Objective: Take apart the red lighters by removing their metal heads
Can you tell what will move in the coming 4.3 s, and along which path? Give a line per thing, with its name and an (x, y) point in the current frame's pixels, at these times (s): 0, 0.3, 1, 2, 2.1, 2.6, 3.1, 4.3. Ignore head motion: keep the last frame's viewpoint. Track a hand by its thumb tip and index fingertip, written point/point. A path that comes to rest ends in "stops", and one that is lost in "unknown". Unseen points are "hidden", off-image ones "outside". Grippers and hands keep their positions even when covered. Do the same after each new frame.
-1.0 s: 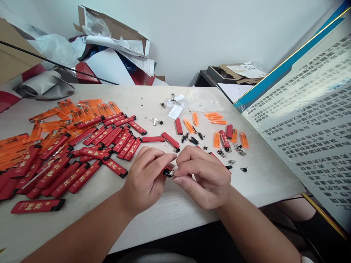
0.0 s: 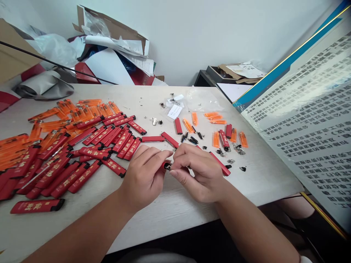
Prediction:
red lighter: (164, 166) (162, 164) (162, 163) (163, 159) (159, 156) (156, 158) (148, 154) (150, 158)
small metal lighter head piece: (170, 167) (168, 169) hidden (173, 163) (179, 158) (178, 155) (170, 153) (163, 147)
left hand: (163, 162)/(174, 156) (163, 163)/(174, 150) (163, 162)/(173, 151) (169, 160)/(175, 162) (168, 157)/(176, 151) (165, 157)/(174, 152) (166, 153)/(169, 152) (161, 152)/(166, 156)
right hand: (175, 169)/(174, 175) (173, 169)/(173, 176) (172, 167)/(175, 173) (178, 168)/(180, 175) (184, 161)/(188, 167) (184, 159)/(186, 164) (174, 149)/(178, 156) (162, 147)/(167, 150)

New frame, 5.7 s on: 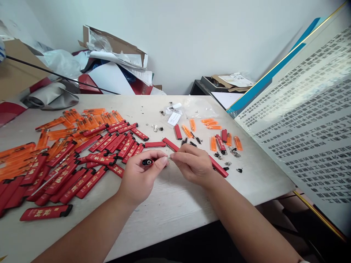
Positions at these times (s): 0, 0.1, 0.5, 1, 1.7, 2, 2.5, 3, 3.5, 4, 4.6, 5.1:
red lighter: (146, 162) (147, 167) (156, 177) (153, 173) (152, 169) (152, 163) (150, 162) (150, 160) (151, 162) (144, 157) (147, 162) (150, 167)
left hand: (166, 158)/(168, 157) (166, 160)/(169, 161) (167, 166)/(173, 165) (167, 165)/(172, 164) (168, 162)/(174, 159) (169, 162)/(170, 159) (168, 162)/(168, 163) (169, 163)/(169, 164) (166, 165)/(168, 167) (167, 160)/(164, 164) (170, 163)/(170, 166) (166, 166)/(172, 169)
right hand: (176, 159)/(169, 160) (175, 160)/(170, 159) (175, 166)/(172, 161) (176, 164)/(173, 158) (173, 165)/(174, 164) (173, 165)/(176, 163) (170, 163)/(171, 161) (172, 163)/(176, 160) (172, 163)/(179, 161) (167, 160)/(172, 161) (173, 163)/(175, 171) (172, 162)/(174, 172)

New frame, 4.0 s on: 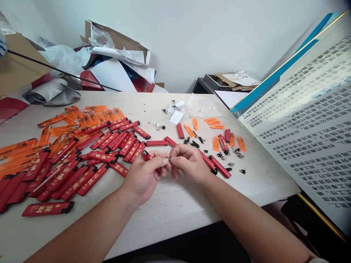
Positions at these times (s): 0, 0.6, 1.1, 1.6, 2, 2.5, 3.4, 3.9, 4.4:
red lighter: (146, 156) (149, 161) (152, 167) (150, 162) (146, 159) (149, 162) (152, 160) (153, 167) (153, 164)
left hand: (169, 160)/(166, 163) (173, 163)/(172, 166) (168, 165)/(174, 168) (170, 160)/(172, 160) (170, 160)/(170, 166) (167, 160)/(168, 169) (168, 165)/(164, 172) (172, 159)/(166, 168) (170, 163)/(168, 166)
right hand: (170, 160)/(174, 160) (176, 162)/(178, 171) (175, 162)/(177, 171) (176, 159)/(176, 170) (173, 159)/(175, 169) (171, 160)/(172, 161) (173, 167)/(176, 165) (174, 168)/(176, 165) (174, 166)/(173, 163)

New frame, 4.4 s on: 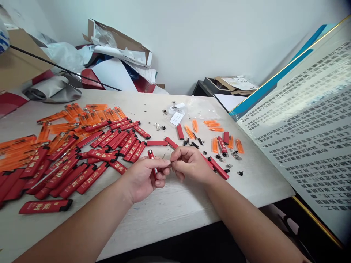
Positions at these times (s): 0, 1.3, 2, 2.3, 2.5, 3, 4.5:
red lighter: (153, 164) (166, 176) (165, 177) (162, 172) (155, 163) (143, 152) (157, 168)
small metal lighter head piece: (171, 164) (170, 169) (172, 171) (170, 170) (170, 169) (167, 172) (177, 161)
left hand: (170, 163)/(168, 165) (160, 178)/(167, 178) (159, 178)/(169, 179) (164, 175)/(174, 175) (170, 165)/(169, 164) (163, 147)/(156, 156) (174, 163)/(175, 152)
right hand: (174, 166)/(174, 162) (179, 170)/(173, 172) (181, 172)/(172, 174) (183, 169)/(173, 170) (184, 167)/(174, 169) (171, 171)/(167, 174) (179, 160)/(178, 156)

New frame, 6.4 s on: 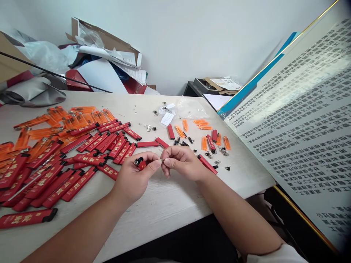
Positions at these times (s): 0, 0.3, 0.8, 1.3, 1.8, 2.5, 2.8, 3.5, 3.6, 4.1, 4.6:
red lighter: (141, 164) (141, 164) (141, 165) (149, 171) (145, 164) (144, 162) (143, 160) stops
small metal lighter head piece: (162, 161) (162, 162) (163, 154) (162, 157) (160, 158) stops
left hand: (161, 159)/(162, 166) (161, 160)/(161, 168) (161, 159)/(162, 153) (157, 160)/(166, 156) (159, 157)/(162, 158) (159, 157)/(163, 155) (158, 158)/(163, 160) (160, 157)/(163, 155) (160, 156)/(164, 157) (156, 157)/(155, 164) (158, 160)/(154, 168)
right hand: (164, 160)/(164, 163) (165, 162)/(166, 164) (166, 153)/(168, 158) (163, 155)/(165, 160) (158, 160)/(161, 160) (164, 158)/(166, 157) (162, 158)/(166, 156) (164, 157)/(168, 156) (163, 157)/(166, 155) (159, 158)/(162, 155) (161, 161)/(166, 161)

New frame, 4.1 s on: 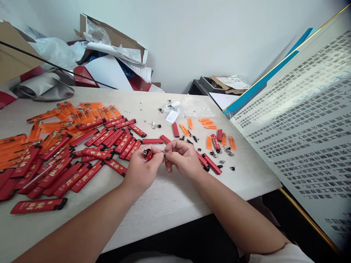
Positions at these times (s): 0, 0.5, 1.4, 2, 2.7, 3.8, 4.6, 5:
left hand: (161, 154)/(160, 160) (163, 156)/(160, 164) (165, 158)/(158, 166) (165, 153)/(168, 158) (163, 153)/(167, 159) (166, 154)/(170, 157) (164, 153)/(167, 154) (165, 154)/(168, 158)
right hand: (164, 155)/(167, 152) (166, 158)/(171, 158) (166, 158)/(168, 155) (165, 156)/(164, 151) (165, 155)/(163, 156) (172, 156)/(172, 154) (171, 155)/(172, 151) (169, 156)/(172, 153)

